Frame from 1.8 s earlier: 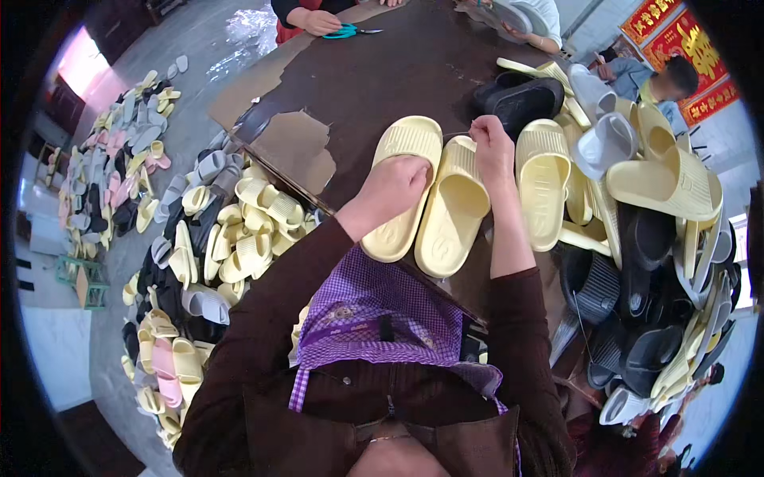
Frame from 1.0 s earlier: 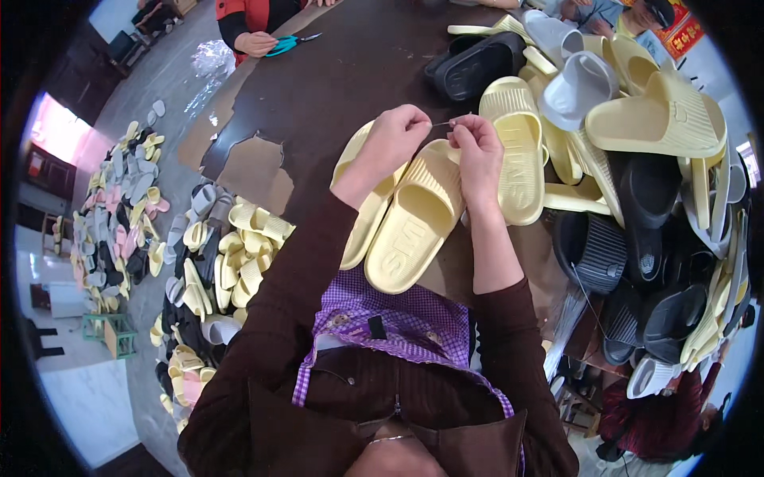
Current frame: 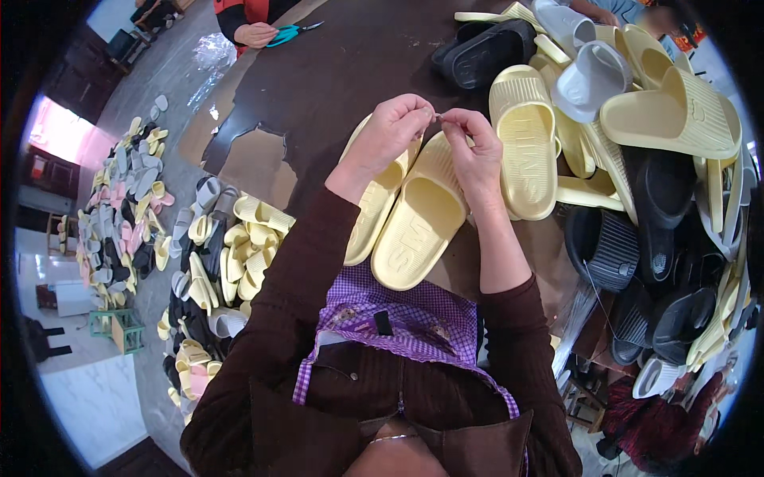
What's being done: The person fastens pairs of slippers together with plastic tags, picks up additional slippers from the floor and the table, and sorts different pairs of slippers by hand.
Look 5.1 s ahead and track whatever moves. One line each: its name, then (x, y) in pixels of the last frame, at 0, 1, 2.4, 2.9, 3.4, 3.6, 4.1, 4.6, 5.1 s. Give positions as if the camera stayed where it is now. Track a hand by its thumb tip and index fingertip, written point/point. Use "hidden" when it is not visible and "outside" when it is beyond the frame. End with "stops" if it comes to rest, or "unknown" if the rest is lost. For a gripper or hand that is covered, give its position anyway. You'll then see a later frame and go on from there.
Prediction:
yellow slipper: (375, 197) (375, 197) (370, 173) (380, 153) hidden hidden hidden hidden hidden
yellow slipper: (421, 215) (421, 215) (437, 192) (406, 155) hidden hidden hidden hidden hidden
thin plastic tag: (436, 116) (438, 119) (433, 107) (343, 53) hidden hidden hidden hidden hidden
left hand: (428, 112)/(434, 119) (437, 117)/(437, 123) (347, 249)/(355, 246) (366, 230)/(373, 220) (379, 209)/(382, 205) (381, 210)/(382, 206) (380, 213)/(382, 211) (396, 210)/(395, 204) (343, 264)/(342, 259)
right hand: (449, 124)/(446, 118) (447, 125)/(445, 119) (434, 249)/(446, 227) (424, 230)/(418, 207) unknown

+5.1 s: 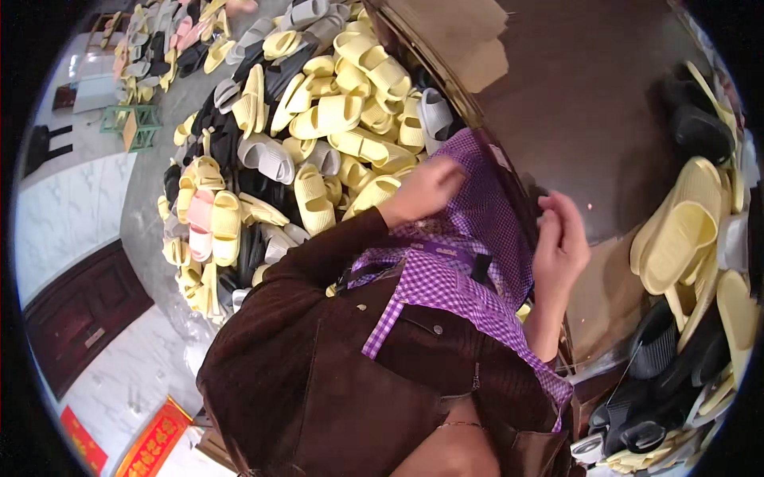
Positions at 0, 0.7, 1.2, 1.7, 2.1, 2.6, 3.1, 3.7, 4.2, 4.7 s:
yellow slipper: (313, 122) (313, 122) (320, 119) (334, 111) (292, 45) (684, 74) (684, 127) (554, 96) (510, 53) (577, 122)
yellow slipper: (339, 113) (349, 120) (348, 121) (356, 131) (354, 94) (547, 120) (602, 178) (533, 176) (590, 225) (611, 189)
left hand: (458, 176)/(459, 169) (355, 122)/(358, 128) (368, 128)/(363, 128) (357, 147)/(358, 146) (359, 133)/(357, 117) (536, 192)/(541, 154) (572, 156)/(582, 134) (459, 26)/(479, 24) outside (589, 11)/(576, 1)
right hand: (564, 219)/(564, 202) (551, 221)/(549, 210) (552, 232)/(553, 217) (551, 225)/(549, 214) (544, 215)/(544, 200) (550, 223)/(563, 205) (596, 262)/(598, 239) (561, 261)/(562, 236) (642, 313)/(649, 294) (724, 198)/(720, 178)

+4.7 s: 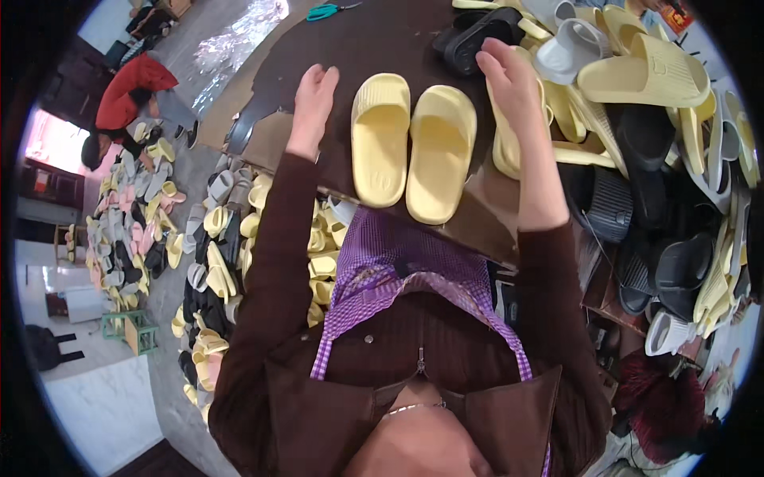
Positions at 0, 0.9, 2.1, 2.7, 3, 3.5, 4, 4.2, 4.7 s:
thin plastic tag: hidden hidden hidden (511, 303) (511, 299) (514, 288) (483, 252) (495, 242) (432, 236)
left hand: (332, 71)/(330, 69) (420, 204)/(426, 181) (514, 306)/(517, 303) (505, 309)/(510, 304) (502, 302)/(509, 293) (494, 285)/(505, 278) (424, 248)/(436, 240) (405, 243)/(416, 234) (384, 237)/(394, 227)
right hand: (488, 56)/(486, 50) (506, 251)/(504, 245) (543, 291)/(536, 295) (542, 287)/(534, 293) (545, 288)/(536, 295) (556, 294)/(548, 299) (565, 306)/(566, 315) (564, 310)/(569, 317) (550, 249)/(558, 231)

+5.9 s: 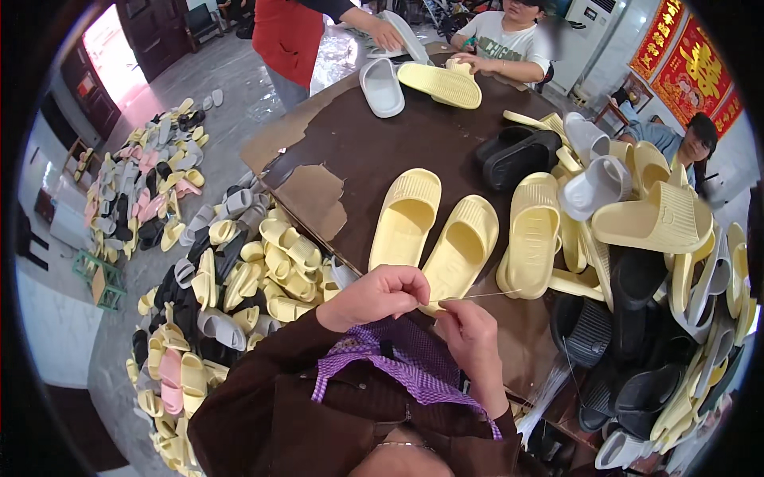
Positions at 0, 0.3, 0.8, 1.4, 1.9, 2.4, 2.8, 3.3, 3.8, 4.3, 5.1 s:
yellow slipper: (460, 252) (460, 252) (460, 252) (460, 252) (460, 252) (460, 252) (460, 252) (460, 252) (460, 252) (453, 253) (444, 261)
thin plastic tag: (468, 297) (460, 293) (487, 293) (524, 293) (530, 293) (451, 320) (442, 298) (442, 258) (482, 230) (481, 216) (481, 198)
left hand: (412, 306)/(424, 301) (413, 303)/(425, 300) (416, 289)/(428, 283) (449, 343)/(457, 346) (441, 348)/(447, 354) (430, 326)/(421, 321) (408, 319)/(399, 318) (424, 273)/(412, 278) (437, 244)/(426, 248) (437, 241)/(428, 244) (428, 232)/(428, 219)
right hand: (443, 313)/(446, 303) (454, 320)/(460, 313) (481, 312)/(486, 310) (553, 299)/(539, 291) (571, 293)/(560, 286) (481, 282)/(477, 286) (471, 281)/(477, 277) (467, 249)/(469, 246) (498, 232)/(501, 225) (489, 207)/(489, 207) (488, 200)/(488, 192)

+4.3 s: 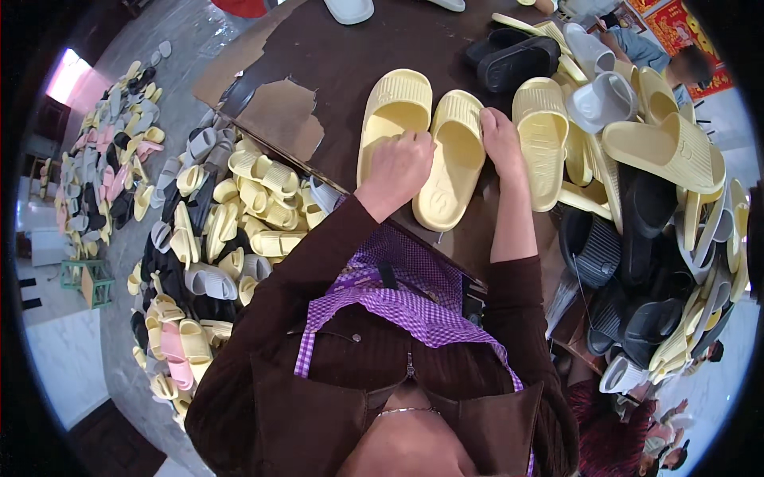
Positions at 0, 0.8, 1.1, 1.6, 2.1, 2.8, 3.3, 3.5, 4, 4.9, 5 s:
yellow slipper: (394, 123) (393, 126) (391, 127) (390, 129) (400, 170) stops
yellow slipper: (451, 160) (454, 197) stops
thin plastic tag: (481, 120) (479, 101) (455, 62) (437, 52) (459, 85) (487, 97) (478, 104) (478, 106) (475, 108) (476, 114) (473, 114)
left hand: (432, 147)/(421, 151) (419, 138)/(418, 123) (419, 140)/(417, 118) (423, 135)/(420, 117) (445, 92)/(451, 80) (463, 94)/(464, 93) (454, 94)/(457, 101) (455, 97)/(458, 104) (453, 97)/(454, 104) (463, 113)/(465, 115) (462, 115)/(465, 116)
right hand: (487, 110)/(484, 110) (485, 102)/(483, 93) (462, 80)/(460, 73) (444, 70)/(444, 65) (461, 90)/(462, 85) (483, 112)/(483, 104) (477, 118)/(477, 111) (475, 117)/(475, 110) stops

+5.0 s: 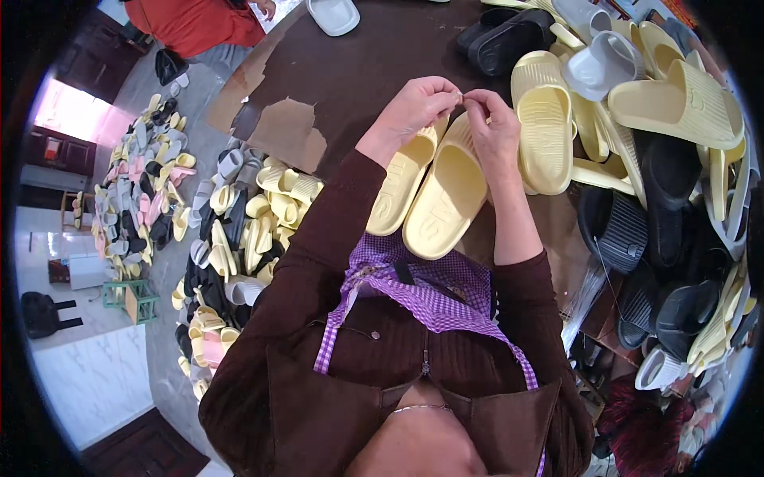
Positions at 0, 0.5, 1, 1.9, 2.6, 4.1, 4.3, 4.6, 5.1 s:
yellow slipper: (403, 174) (403, 174) (397, 146) (439, 121) hidden hidden hidden hidden hidden
yellow slipper: (448, 190) (448, 190) (460, 162) (420, 140) hidden hidden hidden hidden hidden
left hand: (458, 100)/(461, 100) (348, 176)/(351, 180) (375, 206)/(381, 192) (414, 231)/(410, 201) (391, 149)/(392, 141) (397, 150)/(397, 143) (375, 171)/(373, 164) (234, 208)/(213, 182) (180, 375)/(100, 265)
right hand: (468, 103)/(469, 98) (470, 239)/(476, 208) (441, 245)/(464, 200) (467, 219)/(498, 168) unknown

